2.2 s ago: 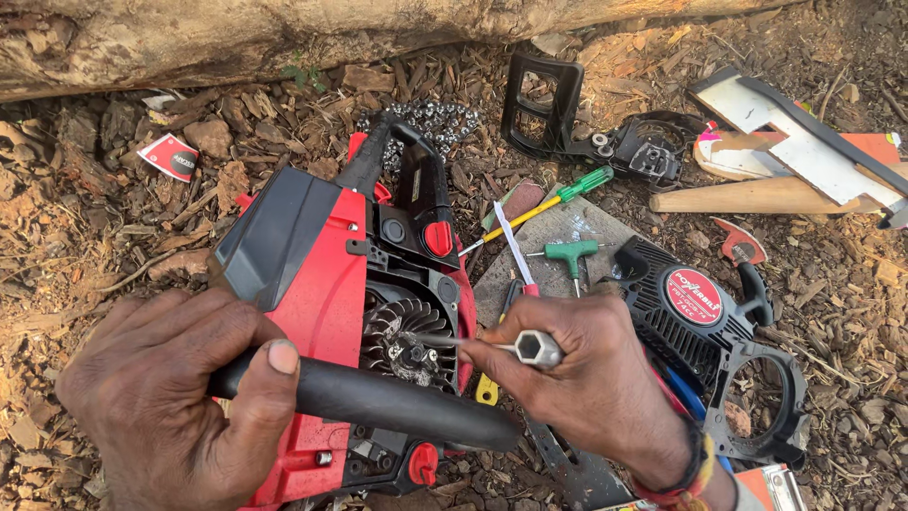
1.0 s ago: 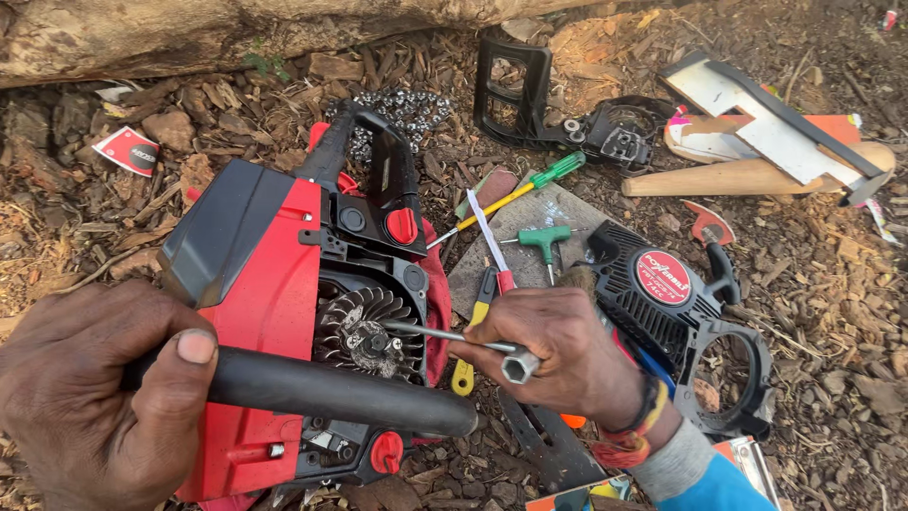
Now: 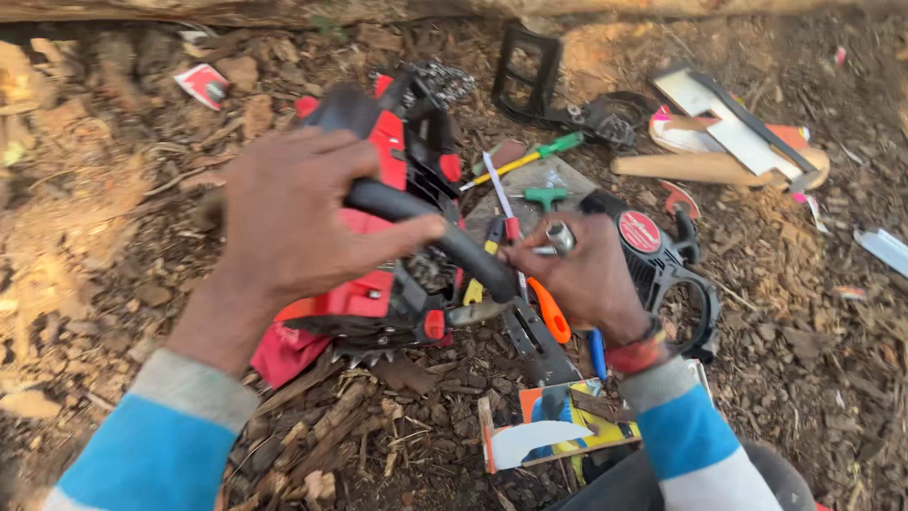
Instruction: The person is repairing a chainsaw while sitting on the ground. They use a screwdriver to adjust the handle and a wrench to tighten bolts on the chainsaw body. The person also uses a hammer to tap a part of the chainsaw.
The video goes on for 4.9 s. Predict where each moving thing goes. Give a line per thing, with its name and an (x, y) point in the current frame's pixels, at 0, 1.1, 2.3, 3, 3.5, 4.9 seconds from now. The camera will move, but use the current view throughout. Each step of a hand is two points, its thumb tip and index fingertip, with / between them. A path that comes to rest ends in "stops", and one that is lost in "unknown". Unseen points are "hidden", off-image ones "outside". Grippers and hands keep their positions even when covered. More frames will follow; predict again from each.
red and black chainsaw: (376, 227) (343, 234) (356, 234) (345, 231) (355, 229) (333, 240)
metal T-shaped socket wrench with screwdriver tip: (536, 247) (535, 283) (479, 381) (471, 366) (495, 356) (447, 367)
left hand: (429, 230)/(359, 197) (444, 251)/(382, 182) (469, 260)/(413, 174) stops
right hand: (506, 254)/(516, 257) (517, 274)/(526, 292) (500, 400)/(491, 373) (461, 357)/(459, 340) (486, 354)/(483, 343) (469, 386)/(445, 361)

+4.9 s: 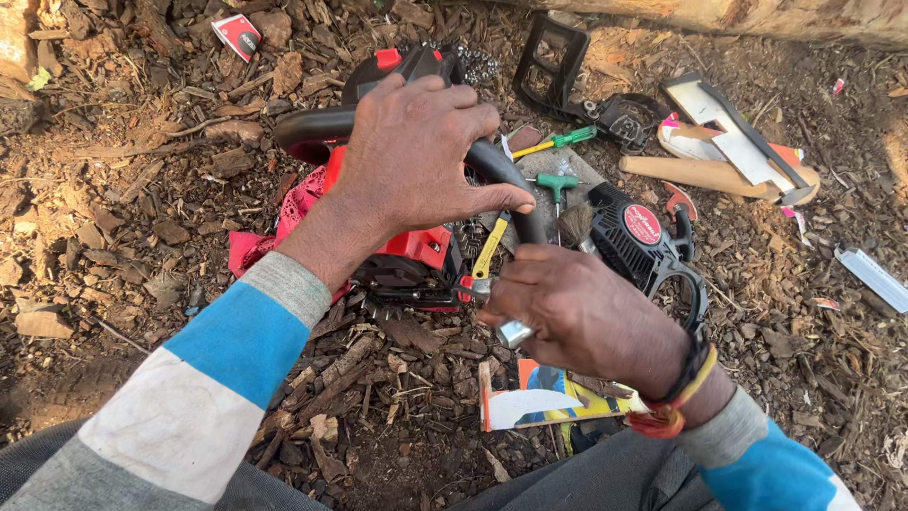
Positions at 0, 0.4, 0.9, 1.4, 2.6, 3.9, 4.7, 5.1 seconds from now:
metal T-shaped socket wrench with screwdriver tip: (499, 315) (499, 300) (527, 281) (537, 280) (532, 289) (534, 270) (533, 292) (535, 324)
right hand: (517, 335)/(499, 309) (494, 313)/(501, 298) (517, 277)/(532, 290) (534, 289)/(534, 275) (522, 294)/(519, 286) (554, 280)/(527, 264) (530, 300)/(524, 286) (530, 328)/(528, 324)

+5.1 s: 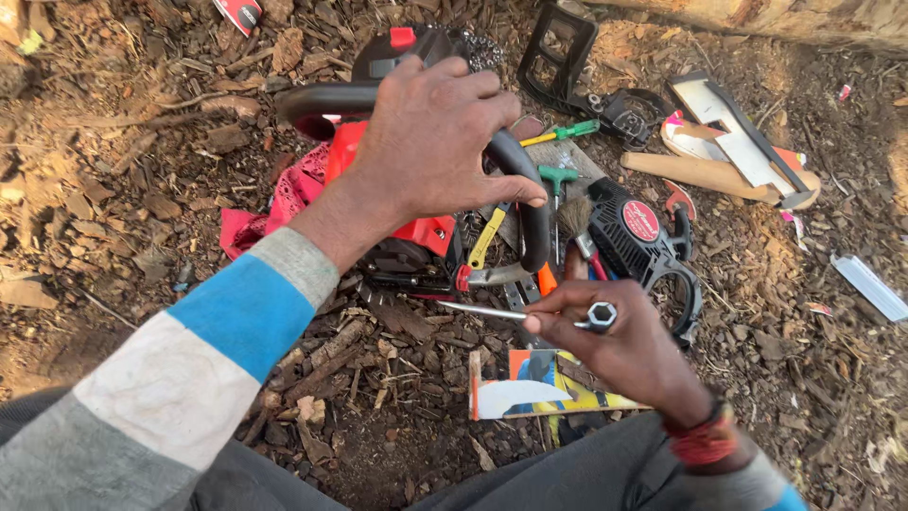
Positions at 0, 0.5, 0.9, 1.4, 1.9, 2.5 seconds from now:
red and black chainsaw: (404, 168) (396, 174) (418, 169) (432, 144) (443, 138) (474, 139)
metal T-shaped socket wrench with screwdriver tip: (532, 317) (552, 291) (581, 264) (570, 182) (588, 308) (512, 289)
left hand: (540, 212)/(499, 129) (436, 152)/(382, 129) (524, 170)/(459, 129) (543, 120)/(465, 102) (540, 110)/(485, 101) (530, 106)/(474, 90)
right hand: (527, 320)/(525, 316) (552, 292)/(552, 279) (548, 276)/(582, 240) (541, 187)/(553, 170) (597, 305)/(583, 292) (516, 299)/(505, 282)

